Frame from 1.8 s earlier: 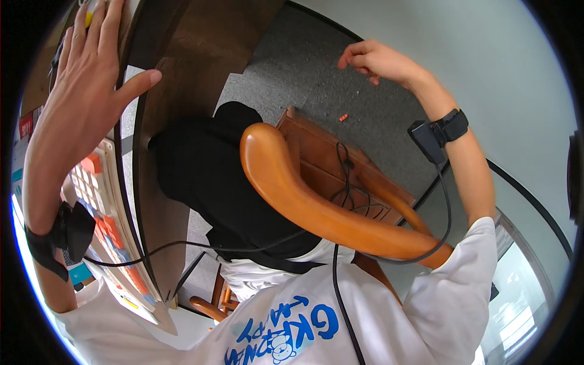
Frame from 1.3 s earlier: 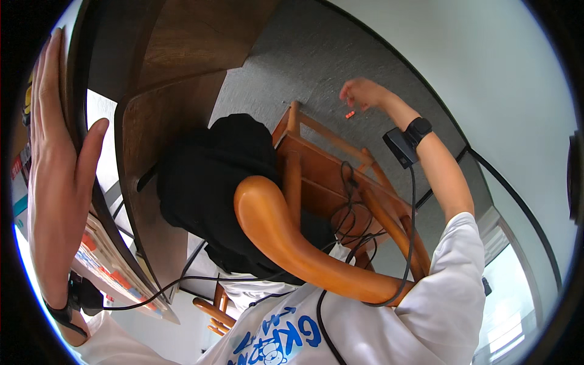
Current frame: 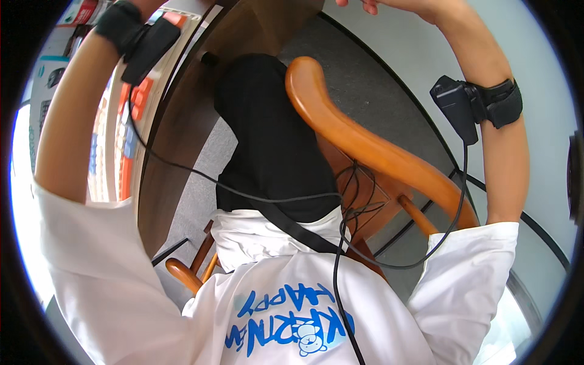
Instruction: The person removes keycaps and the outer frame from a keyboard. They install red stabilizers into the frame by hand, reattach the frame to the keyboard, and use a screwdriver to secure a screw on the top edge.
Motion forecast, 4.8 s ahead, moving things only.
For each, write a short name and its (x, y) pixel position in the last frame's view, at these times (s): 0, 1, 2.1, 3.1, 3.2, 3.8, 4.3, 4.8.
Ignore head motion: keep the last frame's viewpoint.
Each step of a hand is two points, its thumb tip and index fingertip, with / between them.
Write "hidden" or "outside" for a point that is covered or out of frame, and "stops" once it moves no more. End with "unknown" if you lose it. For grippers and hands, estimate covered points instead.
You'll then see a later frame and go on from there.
left hand: outside outside (227, 1)/outside outside outside (217, 1)/outside (214, 8)/outside (180, 12)/outside
right hand: outside outside (370, 58)/(362, 62) outside outside (340, 8)/(335, 9) (379, 96)/(376, 96) (355, 140)/(355, 140)

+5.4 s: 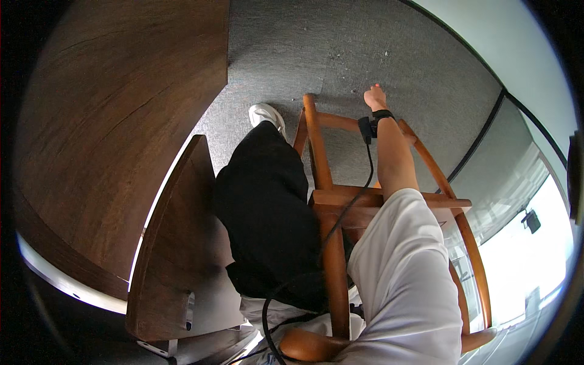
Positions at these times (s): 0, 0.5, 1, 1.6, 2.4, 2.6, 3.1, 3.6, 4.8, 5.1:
white keyboard frame with orange panel: (181, 338) (181, 338) (181, 338) (181, 338) (181, 338) (181, 338) (183, 334) outside outside (258, 364)
orange three-button strip: hidden hidden hidden (362, 57) (374, 10) hidden outside outside outside outside
left hand: (150, 354)/(69, 324) (144, 347)/(66, 309) (144, 352)/(63, 306) unknown
right hand: (367, 92)/(367, 88) (358, 85)/(358, 85) (357, 92)/(359, 95) (352, 51)/(349, 59) (419, 63)/(398, 54) unknown

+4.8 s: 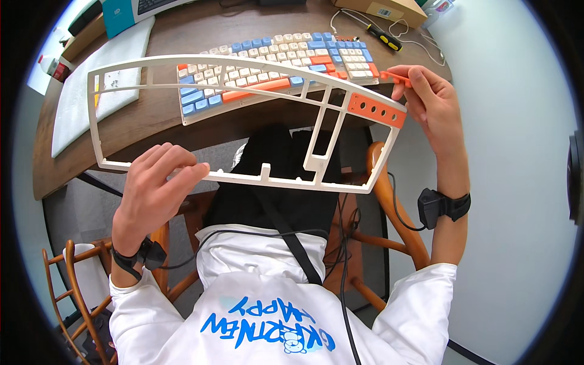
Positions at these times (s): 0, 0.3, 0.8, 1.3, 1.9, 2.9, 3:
white keyboard frame with orange panel: (248, 119) (254, 132) (253, 141) (256, 152) (255, 160) (230, 198) (229, 197)
orange three-button strip: (396, 78) (380, 97) (377, 118) (373, 135) (375, 146) (365, 203) (358, 217)
left hand: (200, 177)/(201, 170) (204, 185)/(208, 178) (206, 188)/(211, 179) (207, 189)/(214, 180) (209, 191)/(215, 184) (201, 180)/(205, 174) (204, 183)/(204, 178)
right hand: (409, 69)/(390, 68) (392, 82)/(379, 91) (384, 106)/(372, 115) (381, 134)/(369, 133) (388, 147)/(371, 146) (369, 198)/(364, 187) (367, 207)/(361, 199)

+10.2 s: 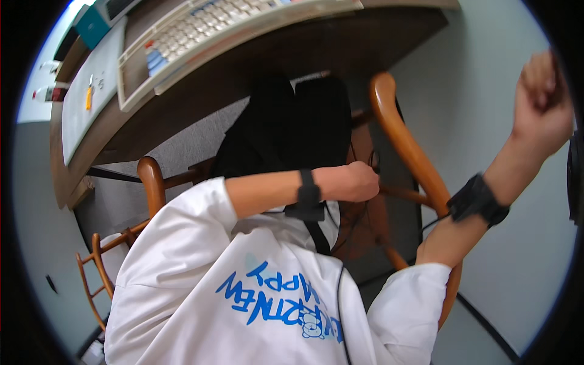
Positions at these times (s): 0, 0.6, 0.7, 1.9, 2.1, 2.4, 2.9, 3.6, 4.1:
white keyboard frame with orange panel: (219, 32) (219, 32) (219, 32) (219, 32) (219, 32) (219, 32) (219, 32) (199, 26) (180, 22)
orange three-button strip: hidden (226, 91) (221, 98) (275, 247) (284, 243) (278, 238) (281, 229) (298, 212) (311, 126)
left hand: (360, 195)/(354, 191) (233, 122)/(213, 100) (227, 129)/(202, 103) (261, 247)/(246, 242) (266, 246)/(250, 245) (262, 246)/(243, 244) (244, 230)/(227, 209) (192, 0)/outside (177, 5)/outside

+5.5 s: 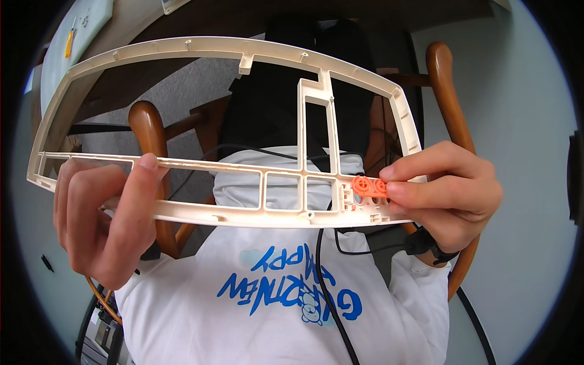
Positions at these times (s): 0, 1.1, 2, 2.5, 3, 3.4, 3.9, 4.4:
white keyboard frame with orange panel: (228, 132) (164, 107) (189, 92) (243, 127) (351, 33) (335, 33) (251, 17) (252, 23)
orange three-button strip: (376, 187) (373, 183) (393, 177) hidden hidden hidden hidden hidden
left hand: (148, 167)/(150, 151) (148, 167)/(133, 166) (233, 219)/(258, 214) (385, 208)/(416, 192) (437, 124)/(471, 114) (420, 28)/outside outside outside
right hand: (394, 203)/(397, 194) (387, 198)/(391, 185) (405, 194)/(419, 193) (433, 193)/(452, 193) (460, 129)/(487, 120) (462, 36)/(465, 11) outside outside

